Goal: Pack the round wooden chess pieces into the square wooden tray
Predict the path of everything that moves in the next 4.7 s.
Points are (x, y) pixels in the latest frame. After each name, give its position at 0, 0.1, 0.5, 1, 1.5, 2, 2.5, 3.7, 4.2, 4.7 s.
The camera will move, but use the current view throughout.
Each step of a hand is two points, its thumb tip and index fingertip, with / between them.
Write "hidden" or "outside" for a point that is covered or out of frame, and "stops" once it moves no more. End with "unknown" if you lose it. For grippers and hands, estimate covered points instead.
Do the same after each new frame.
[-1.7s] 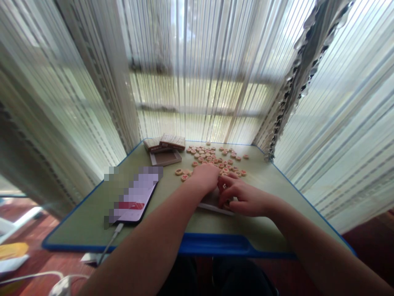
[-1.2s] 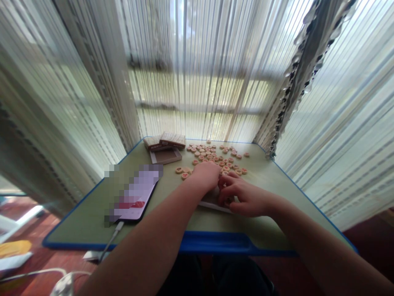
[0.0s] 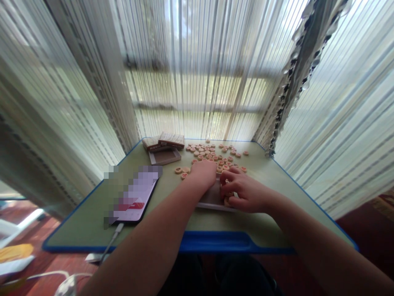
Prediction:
left hand: (213, 173)/(214, 174) (213, 173)/(213, 174) (211, 172)/(213, 174) (210, 177)/(213, 176) (220, 185)/(217, 185) (220, 185)/(216, 185) (220, 186)/(216, 186) (206, 152)/(189, 144) (198, 140)/(204, 158) (211, 152)/(204, 153)
right hand: (228, 200)/(225, 203) (228, 200)/(225, 203) (229, 196)/(225, 201) (236, 180)/(231, 181) (237, 180)/(234, 183) (231, 186)/(228, 185) (230, 186)/(226, 185) (233, 165)/(236, 156) (230, 167)/(228, 160) (228, 168)/(226, 158)

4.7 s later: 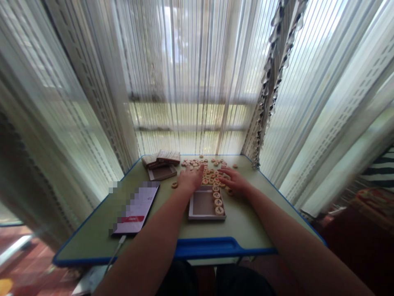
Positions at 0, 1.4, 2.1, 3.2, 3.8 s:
left hand: (204, 167)/(198, 168) (207, 171)/(200, 174) (195, 169)/(195, 168) (200, 173)/(202, 172) (195, 172)/(199, 171)

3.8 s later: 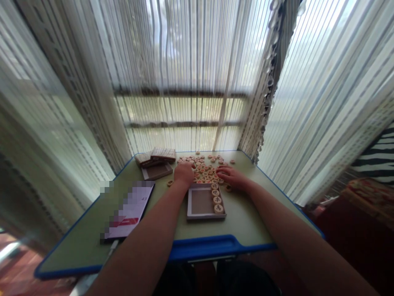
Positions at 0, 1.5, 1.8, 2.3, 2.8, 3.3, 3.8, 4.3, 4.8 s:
round wooden chess piece: hidden hidden hidden hidden hidden hidden (195, 159) (194, 157) (218, 168)
left hand: (191, 169)/(195, 168) (197, 171)/(195, 168) (193, 171)/(195, 169) (192, 168)/(190, 170) (191, 169)/(193, 168) (180, 160)/(183, 155) (177, 159)/(182, 154) (176, 156)/(182, 154) (190, 161)/(195, 163)
right hand: (217, 175)/(215, 172) (217, 176)/(215, 172) (217, 176)/(215, 172) (217, 175)/(215, 172) (218, 175)/(216, 167) (207, 169)/(203, 169) (193, 160)/(195, 159) (194, 158)/(192, 153) (218, 169)/(217, 167)

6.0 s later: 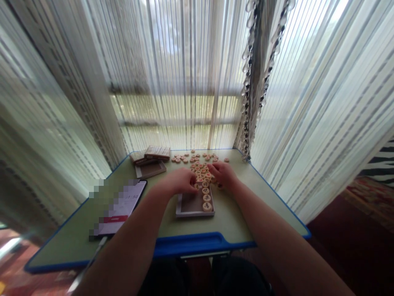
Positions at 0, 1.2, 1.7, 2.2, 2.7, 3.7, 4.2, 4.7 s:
left hand: (195, 192)/(193, 189) (202, 194)/(193, 192) (199, 193)/(195, 192) (199, 188)/(195, 187) (198, 187)/(197, 187) (203, 211)/(194, 204) (197, 195)/(190, 196) (203, 195)/(193, 197)

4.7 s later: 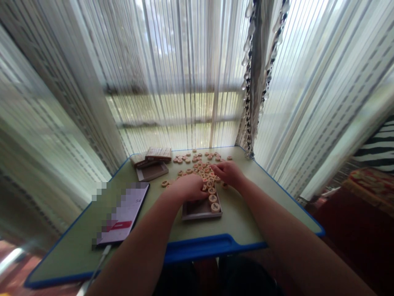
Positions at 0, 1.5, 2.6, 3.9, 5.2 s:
left hand: (209, 195)/(198, 197) (205, 170)/(199, 175) (197, 158)/(197, 169) (196, 160)/(195, 168) (182, 165)/(187, 158)
right hand: (211, 165)/(218, 176) (221, 159)/(222, 159) (216, 168)/(213, 169) (223, 166)/(222, 167) (220, 167)/(220, 168)

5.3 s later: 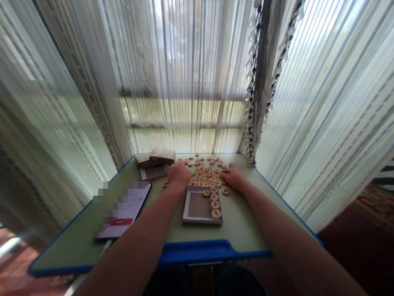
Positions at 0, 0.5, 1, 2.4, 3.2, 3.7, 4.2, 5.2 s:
round wooden chess piece: hidden hidden (223, 171) (206, 191) stops
round wooden chess piece: hidden hidden hidden hidden hidden (222, 163) (217, 160) (216, 174)
left hand: (185, 171)/(187, 164) (195, 173)/(195, 174) (195, 171)/(195, 170) (201, 172)/(199, 176) (201, 172)/(199, 176) (196, 167)/(194, 171) (194, 164)/(193, 167) (213, 175)/(214, 173)
right hand: (221, 173)/(220, 174) (221, 173)/(220, 173) (222, 171)/(221, 171) (206, 193)/(204, 188) (211, 180)/(210, 180) (221, 164)/(220, 162) (218, 159)/(219, 158) (215, 176)/(215, 176)

